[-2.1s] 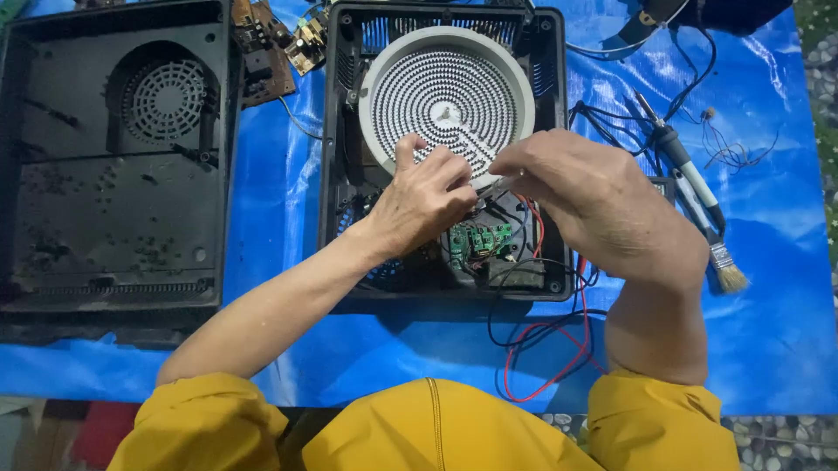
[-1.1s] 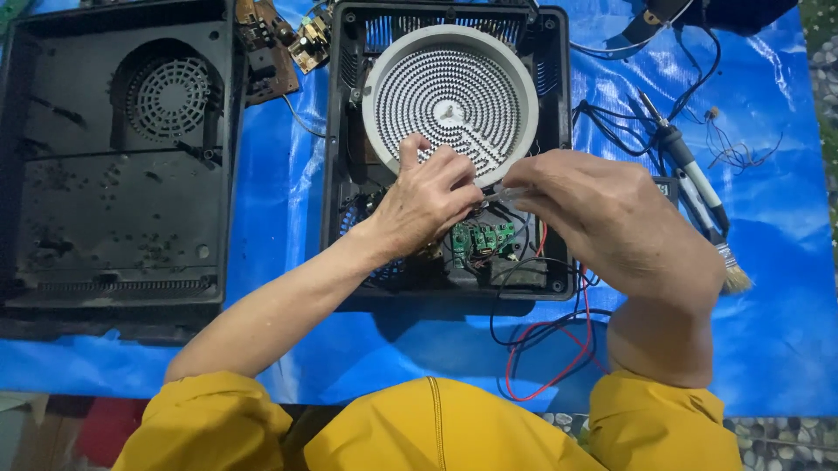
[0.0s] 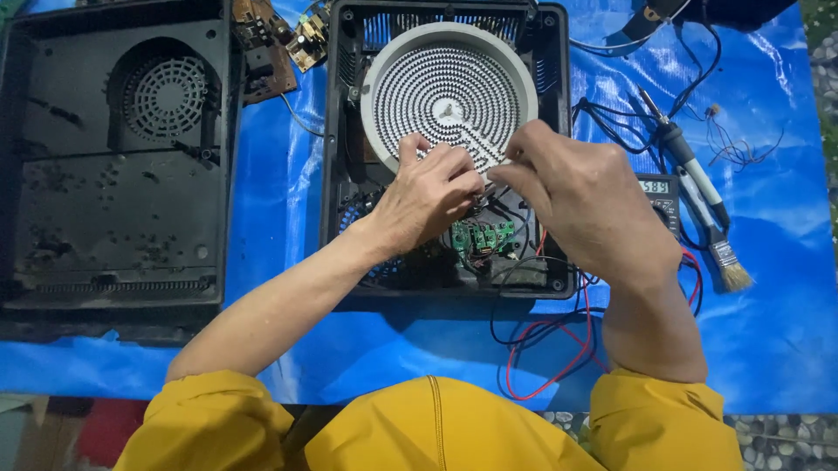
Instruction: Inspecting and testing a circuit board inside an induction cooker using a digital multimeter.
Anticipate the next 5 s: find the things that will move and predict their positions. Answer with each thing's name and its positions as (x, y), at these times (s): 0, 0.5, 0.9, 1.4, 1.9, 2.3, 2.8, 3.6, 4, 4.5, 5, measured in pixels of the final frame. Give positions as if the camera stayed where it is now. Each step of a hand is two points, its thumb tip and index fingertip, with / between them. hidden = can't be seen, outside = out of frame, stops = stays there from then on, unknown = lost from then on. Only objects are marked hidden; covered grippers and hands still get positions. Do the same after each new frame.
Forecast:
small metal screwdriver: (495, 181) (484, 186) (493, 181) (495, 182) (498, 169) (503, 165) (489, 170) (491, 179) (494, 169) (498, 170) (490, 170)
right hand: (495, 173)/(517, 164) (485, 183)/(477, 156) (503, 184)/(477, 155) (511, 182)/(484, 137) (503, 176)/(484, 128) (494, 161)/(521, 143) (481, 155)/(498, 147) (504, 173)/(480, 145) (489, 158)/(509, 147) (493, 156)/(515, 150) (477, 168)/(496, 152)

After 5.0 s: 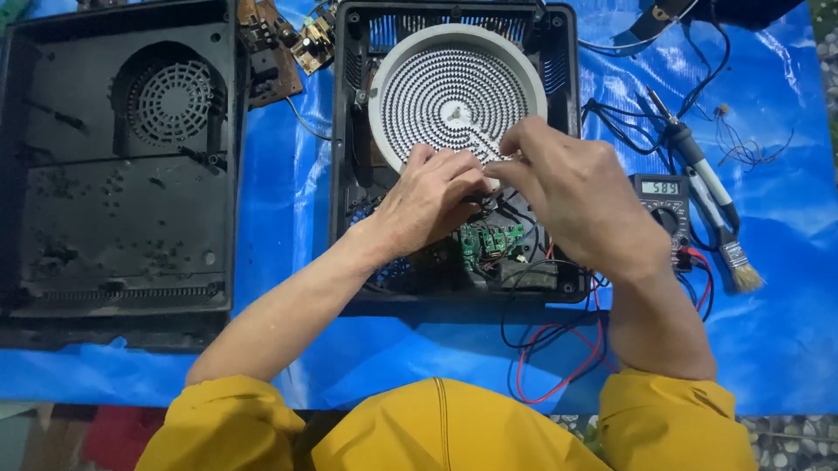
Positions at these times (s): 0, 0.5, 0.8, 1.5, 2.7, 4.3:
small metal screwdriver: (503, 174) (501, 182) (496, 198) (502, 185) stops
left hand: (471, 202)/(486, 186) (474, 205)/(485, 185) (473, 208)/(484, 175) (484, 204)/(474, 186) (480, 213)/(467, 198) (472, 279)/(482, 281)
right hand: (489, 172)/(508, 155) (496, 179)/(506, 165) (503, 208)/(469, 178) (506, 162)/(510, 149) (520, 164)/(521, 153) (519, 176)/(505, 169)

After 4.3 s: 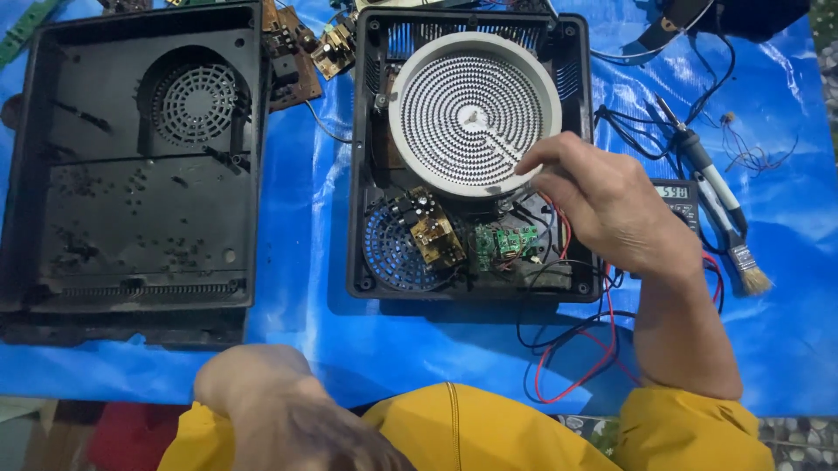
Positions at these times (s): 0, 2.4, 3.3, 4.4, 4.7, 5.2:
small metal screwdriver: (526, 188) (519, 206) (508, 207) (533, 206) (529, 209) (540, 204)
left hand: (493, 276)/(503, 279) (449, 295)/(441, 282) (417, 223)/(409, 190) (448, 250)/(450, 217) (471, 259)/(462, 245) (486, 247)/(485, 247)
right hand: (537, 178)/(523, 171) (545, 186)/(540, 174) (510, 202)/(507, 174) (524, 200)/(526, 183) (522, 197)/(524, 186) (535, 188)/(535, 182)

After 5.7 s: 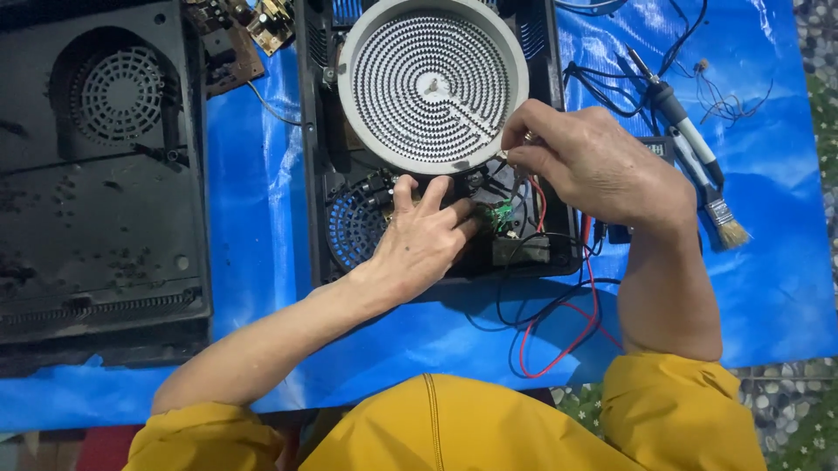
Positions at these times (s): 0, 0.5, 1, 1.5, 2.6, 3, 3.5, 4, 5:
small metal screwdriver: (520, 170) (520, 172) (521, 177) (518, 191) (518, 197) (517, 198) (531, 181) (527, 182) (521, 184)
right hand: (511, 153)/(508, 148) (510, 156)/(508, 153) (513, 161)/(506, 157) (524, 186)/(508, 197) (528, 192)/(513, 205) (510, 192)/(516, 195) (534, 139)/(538, 149) (534, 144)/(532, 153) (523, 119)/(508, 144)

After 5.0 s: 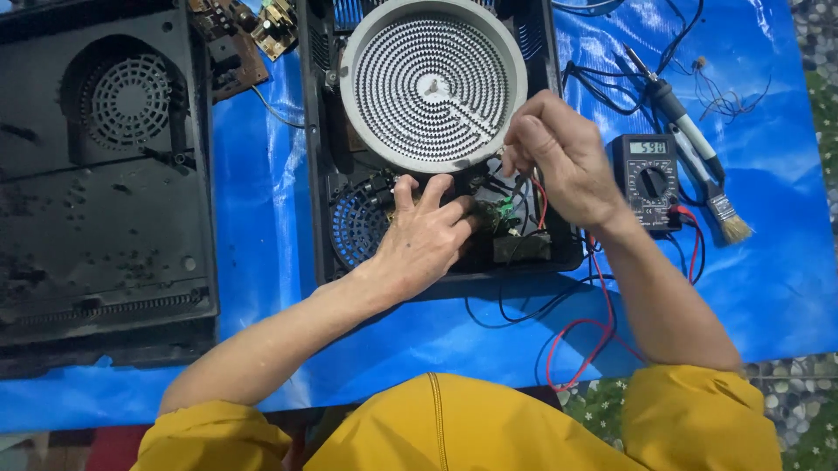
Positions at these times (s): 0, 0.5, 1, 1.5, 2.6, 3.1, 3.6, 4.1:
left hand: (458, 238)/(469, 223) (464, 235)/(472, 223) (461, 234)/(469, 223) (471, 234)/(479, 219) (470, 243)/(490, 217) stops
right hand: (522, 118)/(507, 143) (513, 139)/(513, 159) (536, 145)/(538, 145) (531, 160)/(543, 152) (526, 166)/(522, 141) (533, 167)/(510, 158) (536, 163)/(520, 159) (529, 152)/(522, 151)

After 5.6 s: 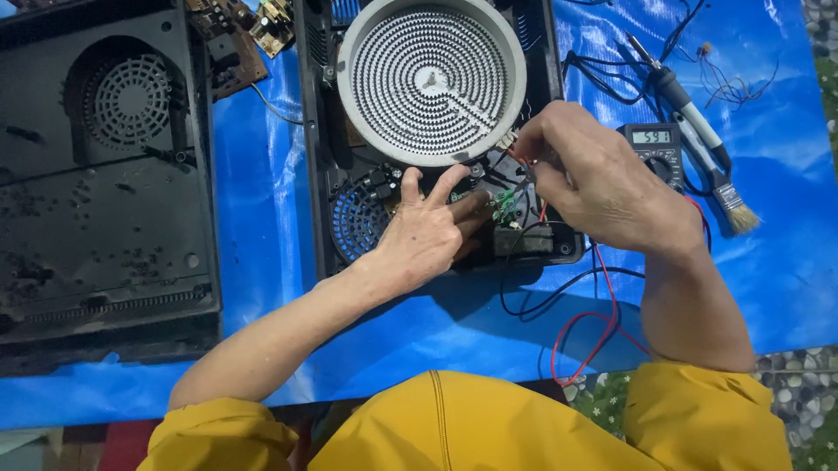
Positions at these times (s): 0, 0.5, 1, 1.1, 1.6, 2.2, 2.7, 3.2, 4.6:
small metal screwdriver: (524, 182) (523, 182) (536, 170) (536, 172) (531, 164) (522, 172) (525, 167) (523, 167) (520, 171)
left hand: (470, 233)/(491, 212) (471, 233)/(490, 212) (466, 233)/(487, 209) (469, 234)/(490, 212) (466, 238)/(485, 212) (461, 236)/(482, 216) (463, 236)/(483, 214) (464, 239)/(479, 219) (460, 240)/(467, 225)
right hand: (543, 161)/(525, 156) (536, 164)/(522, 160) (538, 160)/(528, 118) (549, 168)/(513, 121) (542, 156)/(516, 114) (522, 166)/(499, 124) (525, 162)/(505, 125) (527, 151)/(515, 138) (511, 155)/(512, 151)

